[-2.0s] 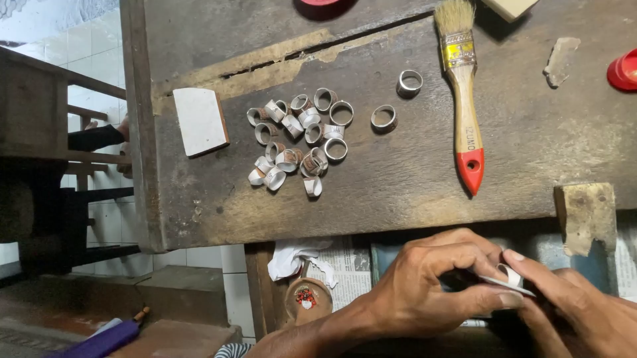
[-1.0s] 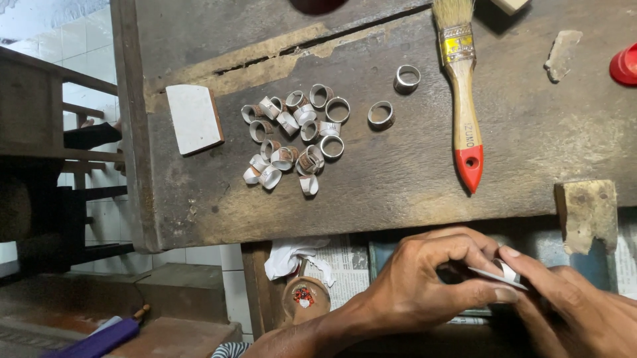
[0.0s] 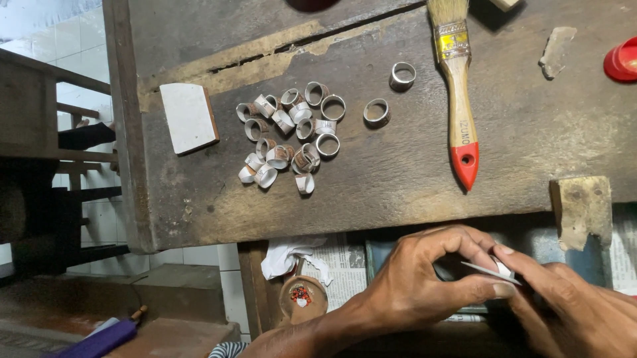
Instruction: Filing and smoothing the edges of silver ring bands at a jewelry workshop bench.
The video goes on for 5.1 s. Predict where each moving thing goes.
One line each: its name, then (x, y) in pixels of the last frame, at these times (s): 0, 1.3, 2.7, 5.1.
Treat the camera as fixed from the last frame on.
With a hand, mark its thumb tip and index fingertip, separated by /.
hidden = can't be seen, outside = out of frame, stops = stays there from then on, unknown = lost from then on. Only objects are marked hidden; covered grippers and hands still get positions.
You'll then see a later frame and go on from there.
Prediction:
left hand: (502, 289)/(491, 273) (502, 285)/(499, 268) (499, 288)/(499, 271) (516, 284)/(504, 278)
right hand: (517, 291)/(512, 242) (517, 268)/(508, 241) (502, 270)/(508, 243) outside

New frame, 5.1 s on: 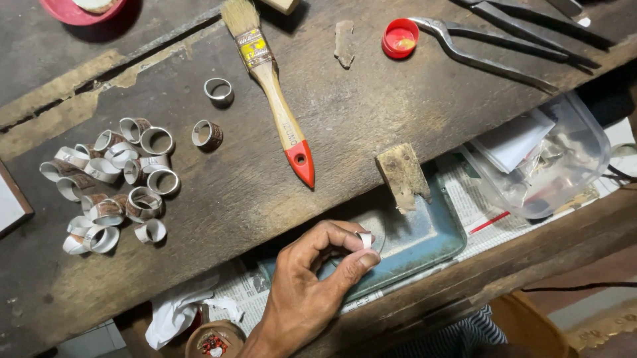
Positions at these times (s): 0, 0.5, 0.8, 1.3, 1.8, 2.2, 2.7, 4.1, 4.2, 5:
silver ring band: (364, 241) (362, 246) (360, 246) (367, 249) (363, 245) (363, 244) (361, 246) (284, 224) stops
small metal file with red handle: hidden (400, 260) (389, 249) (394, 248) (389, 242) (386, 242) (383, 241) (341, 214) (340, 217) (333, 220)
left hand: (372, 257)/(364, 254) (370, 266)/(355, 243) (368, 267)/(354, 234) (372, 273)/(365, 231) (370, 268)/(361, 232) (371, 266)/(362, 230) (371, 267)/(361, 231) (295, 227)/(267, 199) (294, 227)/(266, 199) (291, 222)/(271, 198)
right hand: outside (393, 257)/(387, 243) (391, 254)/(383, 235) (392, 253)/(384, 235) (394, 251)/(383, 230) (392, 252)/(382, 232) (389, 255)/(380, 233) (384, 240)/(350, 221) (383, 246)/(351, 224) (388, 247)/(343, 228)

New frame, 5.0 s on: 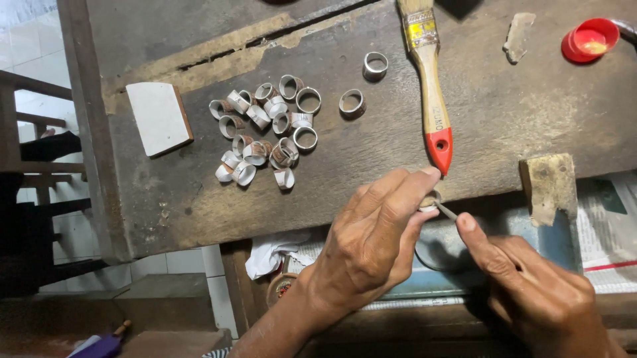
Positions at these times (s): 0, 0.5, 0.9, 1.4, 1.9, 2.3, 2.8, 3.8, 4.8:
silver ring band: (430, 201) (428, 203) (430, 204) (432, 204) (435, 207) (437, 204) (435, 207) (437, 212) (465, 232)
small metal file with red handle: (450, 214) (452, 214) (449, 208) (448, 212) (450, 214) (449, 211) (450, 214) (454, 216) (482, 200)
left hand: (427, 203)/(427, 175) (424, 208)/(427, 179) (429, 207)/(431, 181) (429, 213)/(433, 183) (425, 212)/(436, 188) (424, 211)/(437, 185) (411, 203)/(436, 189) (407, 200)/(439, 191) (463, 257)/(467, 238)
right hand: (504, 256)/(464, 224) (515, 263)/(464, 224) (499, 252)/(464, 216) (501, 263)/(463, 224) (493, 262)/(464, 227) (498, 265)/(461, 227) (495, 265)/(462, 226) (492, 261)/(468, 227) (502, 245)/(497, 211)

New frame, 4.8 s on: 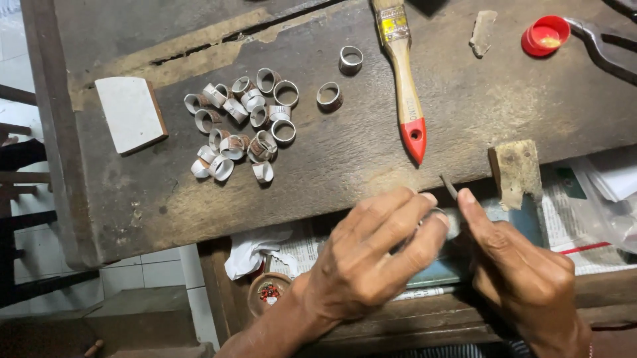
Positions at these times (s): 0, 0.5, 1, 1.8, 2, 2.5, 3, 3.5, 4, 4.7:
silver ring band: (436, 217) (452, 238) (441, 238) (456, 241) (460, 244) (457, 239) (454, 234) (405, 205) (361, 175) (366, 177)
small metal file with red handle: (453, 191) (459, 242) (453, 249) (465, 254) (481, 243) (487, 233) (460, 239) (463, 235) (434, 233) (428, 230)
left hand: (434, 240)/(438, 223) (452, 255)/(452, 245) (441, 254)/(436, 230) (447, 256)/(455, 233) (452, 257)/(460, 231) (454, 258)/(453, 227) (453, 255)/(456, 221) (396, 221)/(393, 188) (371, 194)/(365, 179) (379, 203)/(375, 180)
right hand: (473, 233)/(467, 200) (471, 248)/(466, 229) (463, 252)/(464, 240) (459, 264)/(468, 257) (471, 256)/(479, 250) (486, 248)/(487, 233) (469, 254)/(469, 239) (474, 251)/(469, 236) (453, 253)/(447, 239) (448, 253)/(444, 239)

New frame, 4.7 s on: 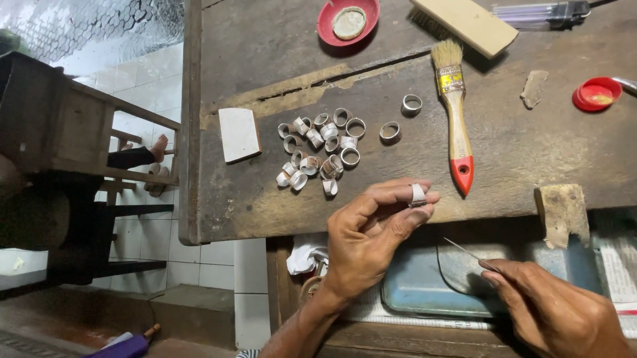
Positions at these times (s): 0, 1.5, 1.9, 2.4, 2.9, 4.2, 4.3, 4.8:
silver ring band: (417, 195) (426, 213) (424, 210) (437, 217) (445, 223) (459, 228) (462, 227) (467, 229)
left hand: (425, 217)/(424, 198) (434, 230)/(432, 196) (434, 227)/(429, 190) (447, 241)/(439, 203) (456, 249)/(449, 209) (462, 247)/(469, 212) (460, 248)/(471, 213) (458, 254)/(475, 213)

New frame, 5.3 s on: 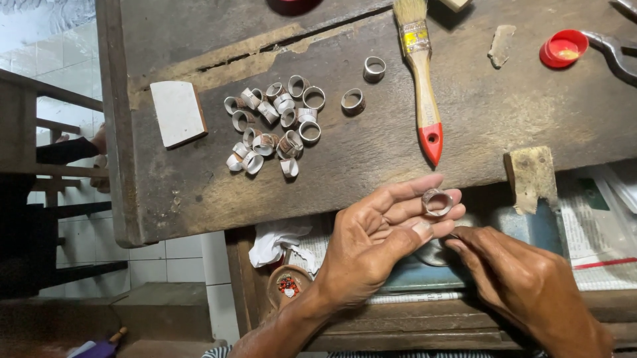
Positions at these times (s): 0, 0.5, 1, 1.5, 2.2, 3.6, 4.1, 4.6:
silver ring band: (437, 203) (376, 177) hidden hidden (265, 168) stops
small metal file with red handle: (440, 230) (435, 229) (432, 229) (445, 228) (527, 80) hidden hidden hidden
silver ring band: (290, 168) (290, 168) hidden hidden (444, 219) hidden hidden (380, 197)
wooden block brush with brass bristles: (454, 3) (454, 3) (454, 3) (454, 3) (454, 3) hidden hidden outside
paintbrush with red-tipped handle: (421, 74) (421, 74) (421, 74) (421, 74) (421, 74) hidden hidden (398, 144)
left hand: (427, 229)/(439, 182) (373, 190)/(369, 161) (324, 138)/(321, 121) (335, 141)/(332, 125) (449, 236)/(451, 228) (403, 209)/(427, 209) (422, 244)/(422, 244) (387, 215)/(377, 182)
right hand: (455, 250)/(453, 236) (456, 251)/(456, 239) (452, 253)/(457, 242) (462, 247)/(466, 239) (570, 90)/(550, 81) unknown

